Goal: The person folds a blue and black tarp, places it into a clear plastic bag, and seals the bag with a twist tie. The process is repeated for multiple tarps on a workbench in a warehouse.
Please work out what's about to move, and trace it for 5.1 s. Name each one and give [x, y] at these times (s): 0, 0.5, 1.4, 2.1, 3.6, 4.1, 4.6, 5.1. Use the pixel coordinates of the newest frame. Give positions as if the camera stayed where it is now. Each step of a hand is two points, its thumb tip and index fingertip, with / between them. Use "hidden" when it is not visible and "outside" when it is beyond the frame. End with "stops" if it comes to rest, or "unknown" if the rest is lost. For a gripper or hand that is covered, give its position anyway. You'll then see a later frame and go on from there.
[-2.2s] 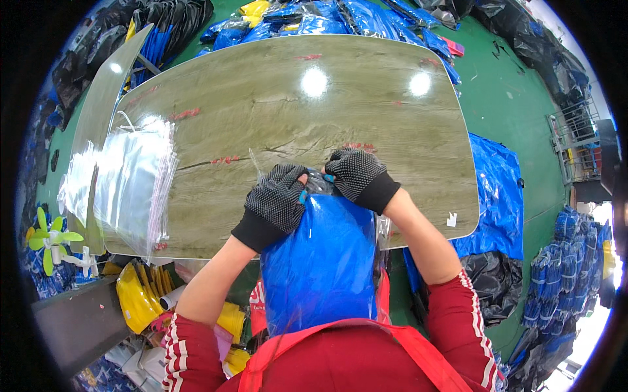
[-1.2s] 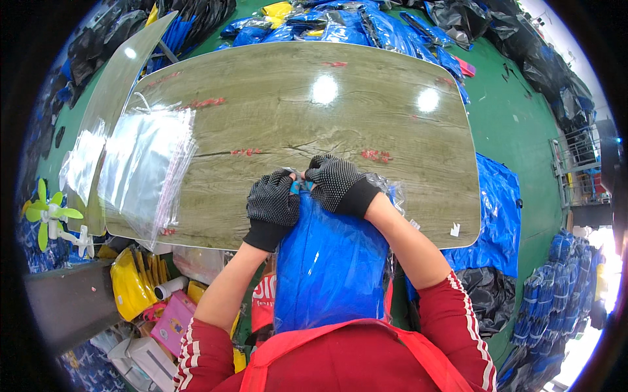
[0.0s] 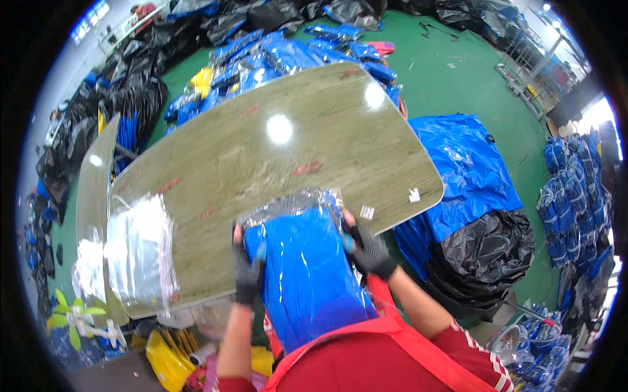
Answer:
folded blue tarp packed in clear bag: [306, 269] [271, 1] hidden hidden hidden hidden hidden hidden
blue and black tarp: [473, 194] [473, 194] [473, 194] [469, 202] [323, 238] [332, 201] [256, 218] [254, 238]
left hand: [265, 250]/[250, 229] [319, 128]/[321, 110] [359, 243]/[354, 233] [331, 277]/[332, 268] [107, 254]/[119, 254] [203, 182]/[196, 187] [125, 249]/[117, 241] [189, 255]/[172, 240]
right hand: [340, 236]/[340, 209] [400, 191]/[395, 178] [357, 236]/[357, 227] [427, 202]/[434, 196] [465, 206]/[477, 197] [504, 176]/[512, 169] [469, 123]/[474, 107] [393, 120]/[402, 97]

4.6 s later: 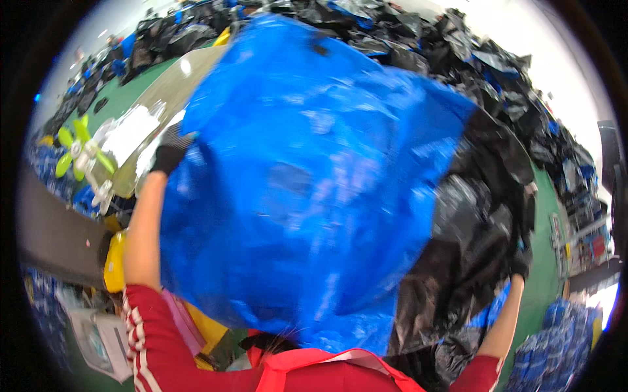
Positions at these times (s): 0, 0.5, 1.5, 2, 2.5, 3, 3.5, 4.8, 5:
blue and black tarp: [339, 201] [328, 213] [374, 205] [358, 200] [341, 197] [345, 210] [372, 222] [402, 244] [391, 219]
left hand: [196, 137]/[191, 126] [236, 191]/[233, 169] [440, 274]/[453, 246] [394, 220]/[402, 194] [381, 198]/[380, 172] [164, 146]/[158, 135] [228, 165]/[228, 147] [414, 258]/[430, 231] [378, 242]/[390, 235]
right hand: [514, 237]/[524, 228] [469, 203]/[483, 190] [468, 162]/[489, 150] [432, 206]/[439, 186] [434, 138]/[439, 118] [445, 237]/[436, 223] [453, 249]/[439, 231] [443, 321]/[446, 310] [423, 218]/[429, 217]

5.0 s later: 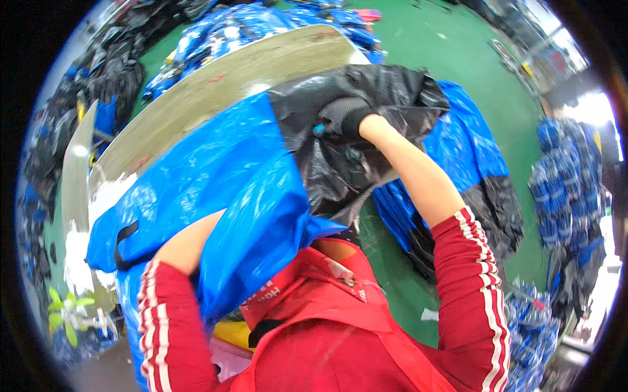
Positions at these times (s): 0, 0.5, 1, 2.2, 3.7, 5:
blue and black tarp: [260, 176] [245, 199] [270, 150] [291, 153] [221, 200] [265, 176]
left hand: [289, 188]/[300, 169] [173, 210]/[185, 198] [358, 144]/[368, 131] [393, 160]/[404, 124] [119, 314]/[111, 306] [225, 183]/[220, 153]
right hand: [318, 132]/[329, 122] [332, 131]/[337, 112] [396, 124]/[397, 133] [419, 183]/[407, 170] [371, 114]/[383, 111] [354, 142]/[363, 111]

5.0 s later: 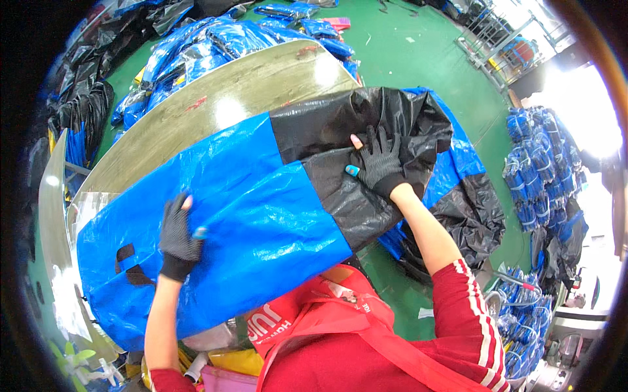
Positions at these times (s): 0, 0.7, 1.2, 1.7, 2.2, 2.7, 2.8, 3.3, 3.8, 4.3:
blue and black tarp: [265, 211] [270, 192] [242, 208] [216, 224] [223, 233] [258, 216] [258, 215] [292, 200] [294, 199] [216, 238]
left hand: [225, 223]/[214, 190] [317, 200]/[330, 185] [142, 289]/[150, 281] [131, 312]/[131, 293] [112, 295]/[115, 298] [123, 270]/[120, 256] [126, 258]/[122, 249] [293, 223]/[280, 183] [342, 201]/[328, 165] [284, 172]/[310, 148]
right hand: [348, 166]/[354, 133] [327, 130]/[333, 127] [333, 128]/[336, 120] [345, 117]/[354, 111] [353, 129]/[368, 131] [339, 143]/[349, 142] [337, 144]/[347, 143] [385, 139]/[397, 138] [431, 165]/[428, 151] [287, 218]/[285, 181]

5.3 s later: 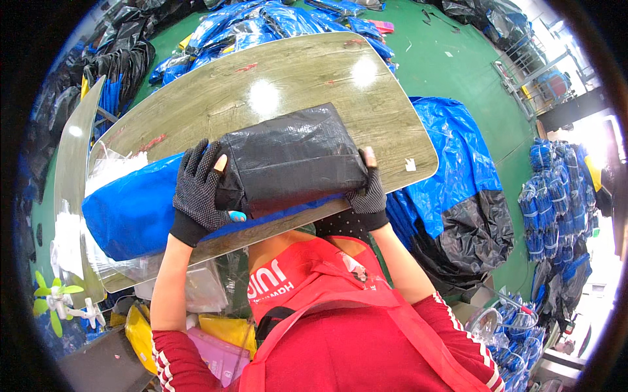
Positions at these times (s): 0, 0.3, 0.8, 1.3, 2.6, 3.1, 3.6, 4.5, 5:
blue and black tarp: [240, 181] [224, 191] [207, 198] [210, 199] [219, 197] [274, 157] [285, 158] [311, 103] [316, 192]
left hand: [238, 202]/[223, 156] [222, 212]/[209, 170] [210, 217]/[201, 183] [115, 236]/[113, 225] [101, 247]/[109, 241] [324, 93]/[310, 90] [331, 119]/[319, 97] [257, 180]/[277, 161] [173, 231]/[162, 218]
right hand: [353, 183]/[363, 150] [341, 190]/[322, 175] [211, 226]/[200, 183] [234, 229]/[207, 185] [228, 204]/[216, 184] [235, 208]/[220, 201] [280, 239]/[267, 224] [383, 130]/[377, 131] [360, 194]/[351, 182]

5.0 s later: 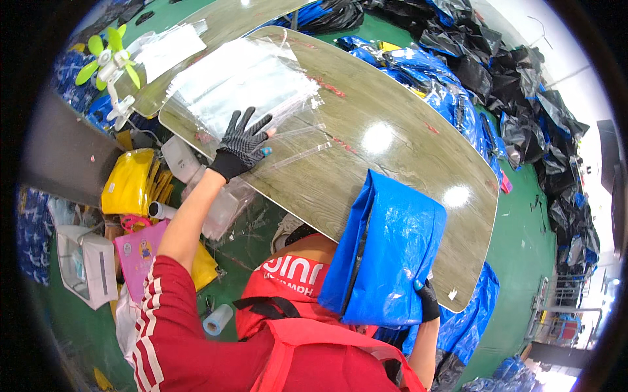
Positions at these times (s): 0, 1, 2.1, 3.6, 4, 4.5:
blue and black tarp: [388, 250] [394, 268] [328, 245] [353, 274] [357, 272] [364, 273]
clear plastic bag: [253, 106] [337, 151] [380, 145] [421, 210] [425, 221] [424, 238]
left hand: [280, 157]/[284, 139] [341, 191]/[342, 184] [331, 182]/[343, 170] [332, 262]/[325, 234] [346, 246]/[342, 228] [343, 211]/[344, 209]
right hand: [416, 281]/[411, 267] [432, 290]/[428, 276] [397, 185]/[385, 195] [382, 289]/[378, 282] [396, 268]/[393, 257] [383, 313]/[382, 294]

